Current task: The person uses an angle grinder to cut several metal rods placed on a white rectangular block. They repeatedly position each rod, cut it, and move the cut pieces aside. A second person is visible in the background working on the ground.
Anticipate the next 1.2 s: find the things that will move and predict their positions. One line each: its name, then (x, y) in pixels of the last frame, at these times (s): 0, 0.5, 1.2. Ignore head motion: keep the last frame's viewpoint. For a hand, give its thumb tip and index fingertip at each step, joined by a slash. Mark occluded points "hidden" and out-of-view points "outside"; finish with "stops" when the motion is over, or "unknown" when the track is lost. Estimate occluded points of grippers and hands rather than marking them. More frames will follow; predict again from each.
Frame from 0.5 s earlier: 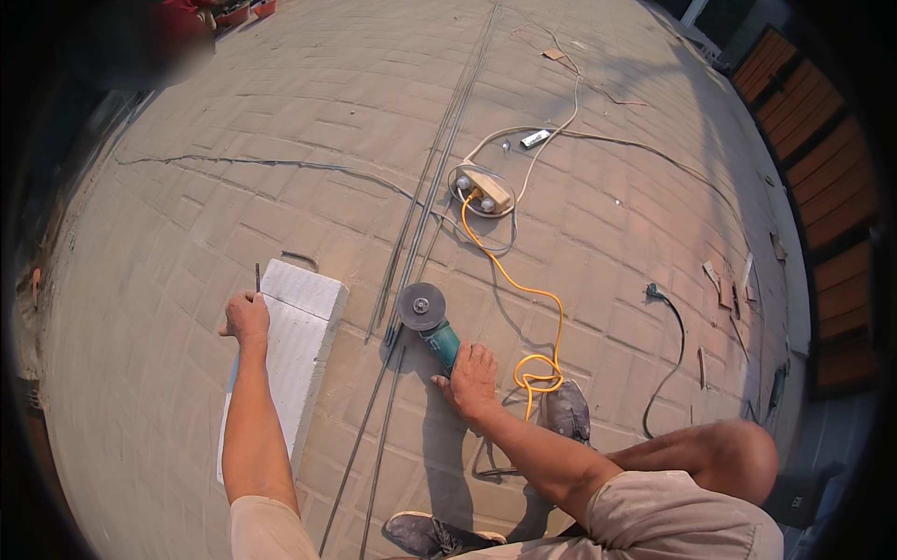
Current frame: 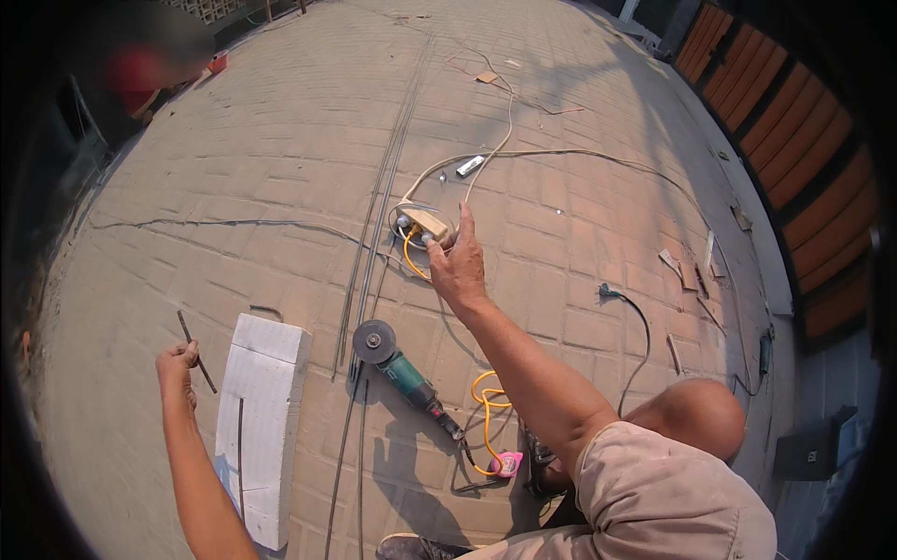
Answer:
short metal rod: (196, 351) (188, 401) (205, 378)
left hand: (202, 343)/(201, 343) (184, 397)/(182, 399) (203, 371)/(202, 366)
right hand: (441, 250)/(471, 209) (596, 270)/(591, 249) (575, 315)/(569, 300)

